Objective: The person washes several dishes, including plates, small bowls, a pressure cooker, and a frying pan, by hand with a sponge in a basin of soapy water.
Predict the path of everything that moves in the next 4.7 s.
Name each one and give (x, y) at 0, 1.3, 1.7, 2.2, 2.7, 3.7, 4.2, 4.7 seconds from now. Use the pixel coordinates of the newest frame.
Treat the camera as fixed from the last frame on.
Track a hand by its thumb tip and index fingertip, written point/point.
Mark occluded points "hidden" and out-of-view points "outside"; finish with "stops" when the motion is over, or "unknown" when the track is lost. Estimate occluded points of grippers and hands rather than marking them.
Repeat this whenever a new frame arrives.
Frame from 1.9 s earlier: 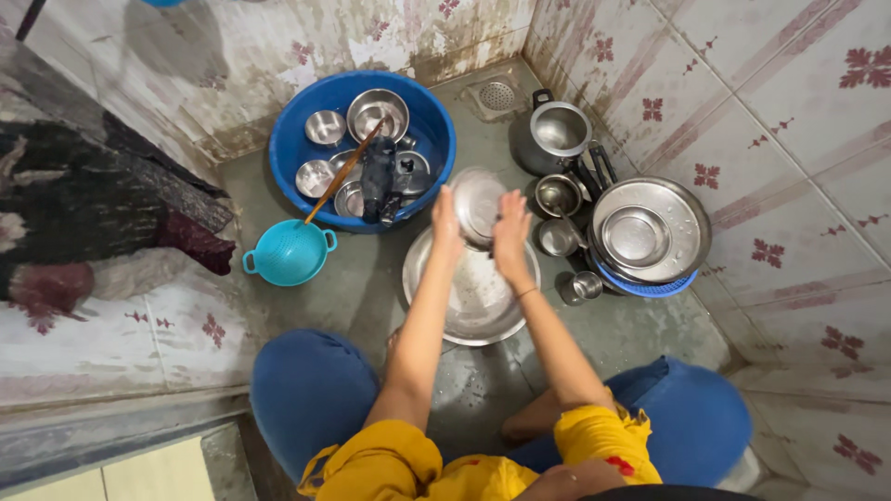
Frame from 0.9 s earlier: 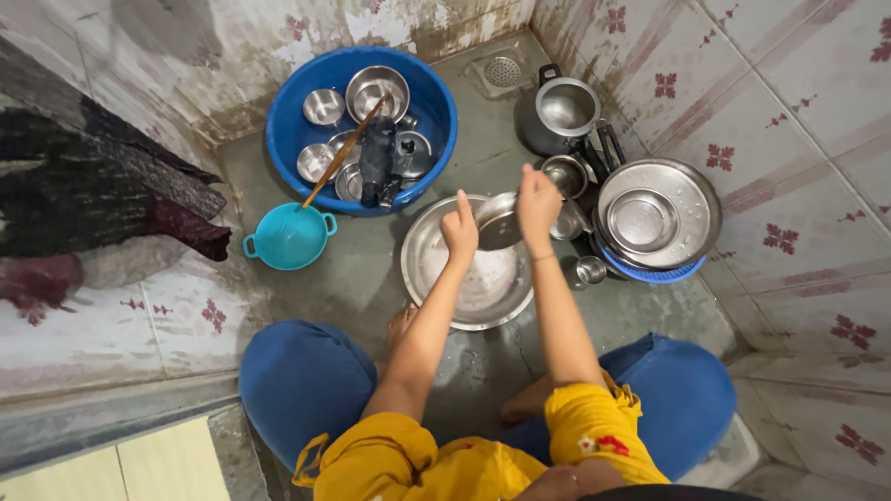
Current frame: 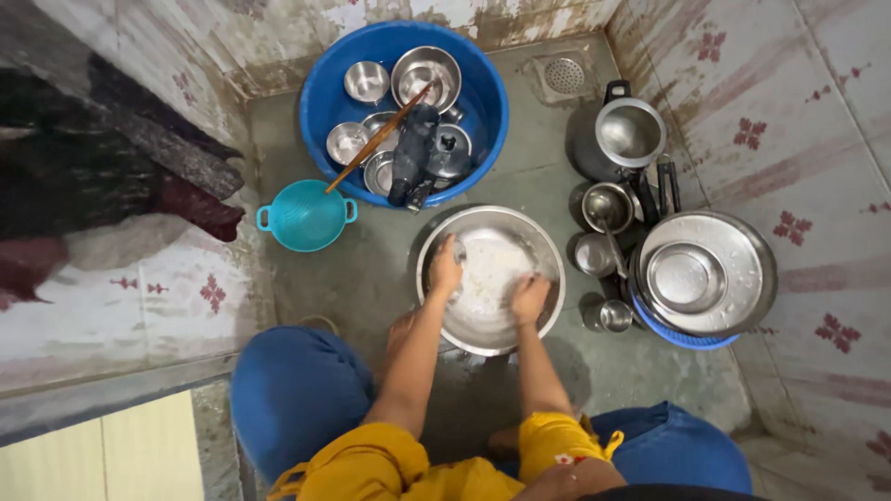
small steel plate: (457, 271) (478, 309) (487, 296) (504, 262) (510, 235) (508, 218) (481, 130) (455, 122)
dark scrubbing pad: (521, 288) hidden hidden hidden hidden (533, 283) (532, 272) (514, 293)
left hand: (456, 263)/(452, 233) (486, 259)/(482, 269) (487, 259)/(484, 267) (510, 240)/(497, 245) (499, 215)/(502, 215) (525, 203)/(511, 207) (502, 146)/(497, 127) (590, 242)/(586, 239)
right hand: (525, 265)/(537, 265) (471, 309)/(460, 290) (458, 276)/(481, 260) (499, 281)/(524, 257) (530, 259)/(527, 251) (562, 268)/(545, 266) (522, 270)/(540, 256) (492, 284)/(502, 278)

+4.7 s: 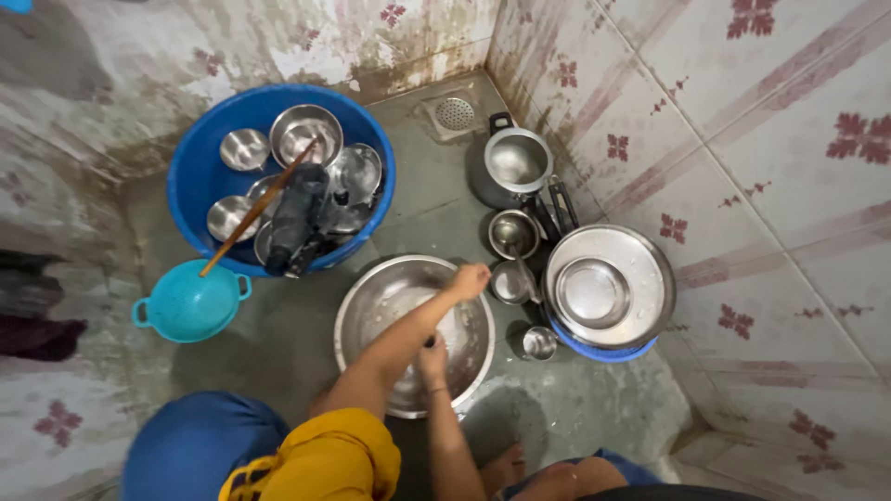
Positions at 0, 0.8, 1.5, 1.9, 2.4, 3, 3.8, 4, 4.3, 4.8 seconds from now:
steel ladle: (523, 270) (465, 259) (407, 307) (419, 327) (440, 324) (432, 300) (413, 297) (403, 293) (403, 294) (378, 346)
dark scrubbing pad: (429, 340) (436, 322) (442, 305) (438, 303) (432, 301) (424, 297) (418, 317) (412, 342) (408, 351) (398, 346)
left hand: (494, 274)/(492, 271) (454, 290)/(444, 286) (397, 344)/(387, 335) (407, 356)/(400, 350) (415, 367)/(401, 363) (417, 364)/(416, 347) (405, 301)/(405, 291) (392, 292)/(385, 286) (387, 300)/(410, 305) (371, 328)/(372, 343)
right hand: (405, 335)/(415, 327) (412, 335)/(429, 318) (443, 294)/(438, 286) (408, 285)/(415, 288) (442, 260)/(459, 272) (423, 296)/(415, 309) (409, 310)/(408, 321) (405, 331)/(403, 342) (409, 341)/(402, 361) (396, 355)/(400, 335)

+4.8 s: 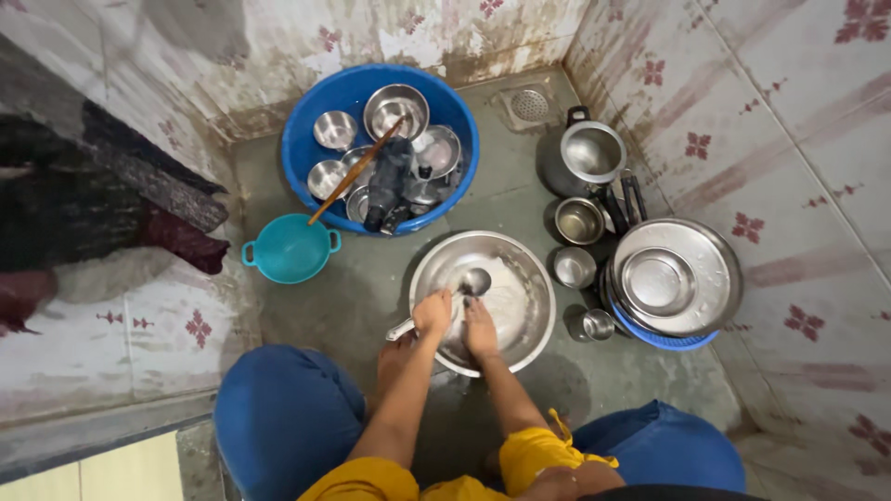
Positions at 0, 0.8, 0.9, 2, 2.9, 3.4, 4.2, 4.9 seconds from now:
steel ladle: (443, 305) (432, 321) (430, 328) (489, 297) (476, 244) (447, 228) (403, 198) (403, 198)
dark scrubbing pad: (468, 302) (460, 293) (461, 300) (502, 291) (476, 292) (480, 288) (498, 294) (497, 311)
left hand: (445, 284)/(441, 299) (454, 307)/(451, 309) (455, 308)/(454, 309) (485, 283)/(490, 279) (474, 207)/(473, 222) (460, 219)/(455, 218) (499, 283)/(501, 282) (496, 292)/(502, 294)
right hand: (466, 310)/(470, 293) (461, 296)/(456, 290) (460, 305)/(453, 301) (493, 289)/(497, 283) (466, 291)/(476, 284) (479, 287)/(476, 282) (507, 290)/(503, 278) (508, 290)/(508, 286)

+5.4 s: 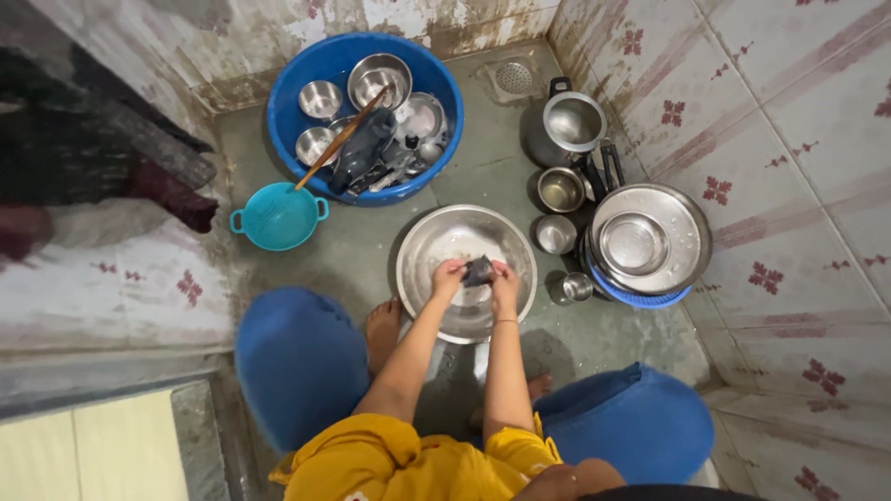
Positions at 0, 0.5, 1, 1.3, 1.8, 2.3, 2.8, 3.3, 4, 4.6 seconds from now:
small steel bowl: (554, 235) (554, 235) (554, 235) (551, 226) (537, 207) (466, 179) (461, 190) (469, 215) (480, 231) (470, 224)
dark scrubbing pad: (476, 271) (470, 270) hidden hidden hidden (496, 203) hidden hidden hidden (516, 213)
left hand: (471, 260)/(468, 253) (454, 252)/(456, 250) (481, 226)/(483, 219) (551, 230)/(552, 227) (534, 177)/(536, 184) (435, 156)/(450, 158) (432, 174)/(452, 173) (446, 191)/(465, 195) (447, 191)/(466, 212) (432, 205)/(467, 209)
right hand: (488, 265)/(490, 253) (455, 281)/(451, 257) (452, 250)/(463, 228) (447, 255)/(451, 230) (458, 241)/(463, 225) (503, 208)/(495, 192) (467, 220)/(466, 192) (471, 227)/(470, 206) (500, 207)/(493, 215) (542, 195)/(517, 197)

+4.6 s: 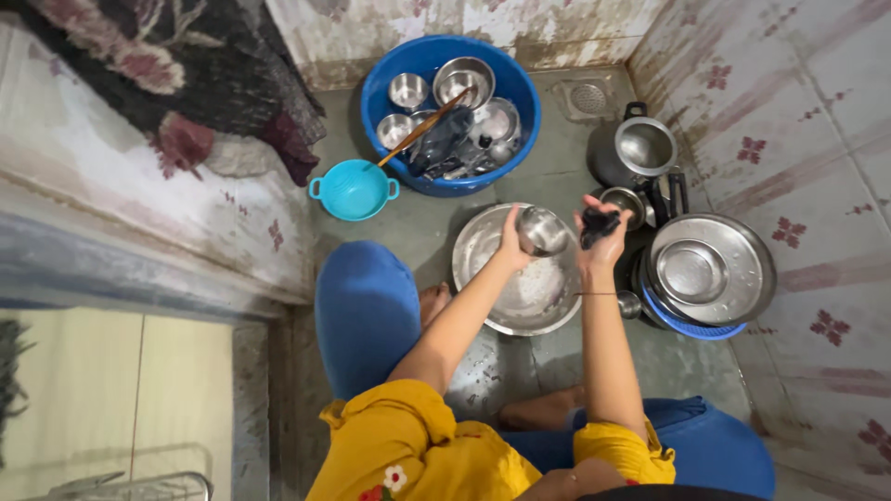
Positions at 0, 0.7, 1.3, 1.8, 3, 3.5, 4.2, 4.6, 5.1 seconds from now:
small steel bowl: (542, 231) (542, 230) (552, 225) (554, 229) (577, 252) (558, 236) (512, 270) (521, 248) (579, 236)
dark scrubbing pad: (599, 225) (552, 212) hidden hidden hidden hidden hidden hidden hidden
left hand: (514, 203)/(545, 214) (535, 203)/(549, 206) (538, 202)/(555, 212) (544, 212)/(554, 207) (561, 204)/(560, 236) (529, 213)/(544, 216) (492, 249)/(489, 258) (514, 225)/(522, 233) (572, 209)/(583, 210)
right hand: (630, 213)/(604, 211) (523, 247)/(538, 219) (530, 256)/(536, 247) (532, 256)/(539, 250) (623, 233)/(599, 232) (569, 236)/(566, 225) (497, 281)/(496, 276) (505, 269)/(505, 249) (543, 247)/(551, 217)

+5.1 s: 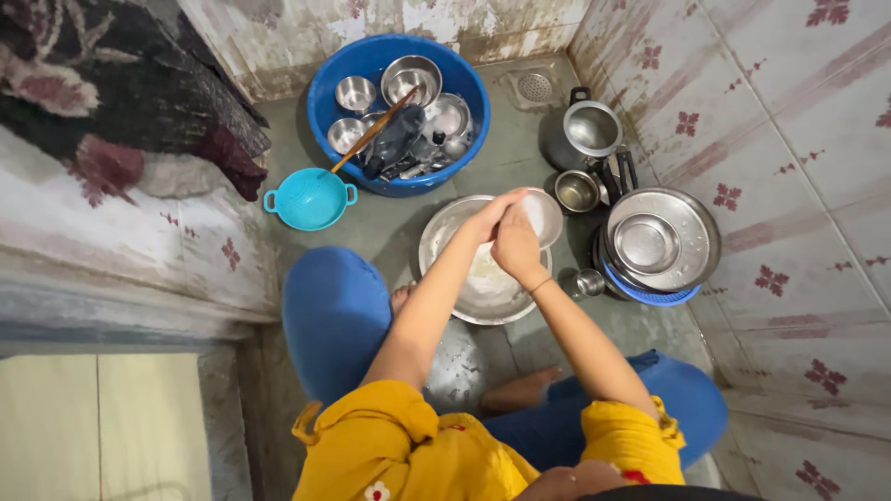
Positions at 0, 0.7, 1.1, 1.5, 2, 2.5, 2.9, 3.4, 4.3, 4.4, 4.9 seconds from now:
small steel bowl: (533, 218) (502, 231) (504, 224) (507, 227) (505, 237) (512, 236) (505, 219) (514, 221) (503, 221) (513, 229) (505, 230)
dark scrubbing pad: hidden hidden (494, 232) (506, 222) (516, 221) (534, 224) (538, 226) (508, 219) (509, 222) (524, 215) (523, 216)
left hand: (525, 193)/(535, 192) (498, 202)/(518, 206) (495, 203)/(507, 198) (500, 205)/(510, 203) (498, 210)/(508, 207) (488, 210)/(506, 215) (479, 197)/(493, 196) (495, 202)/(508, 206) (485, 196)/(497, 205) (504, 203)/(506, 222) (477, 192)/(494, 212)
right hand: (500, 234)/(504, 202) (481, 256)/(477, 233) (500, 257)/(505, 246) (498, 254)/(503, 227) (487, 262)/(496, 235) (520, 218)/(519, 218) (552, 217)/(546, 217) (508, 227)/(510, 203) (506, 224)/(521, 199) (521, 211)/(524, 204) (530, 207)/(523, 204)

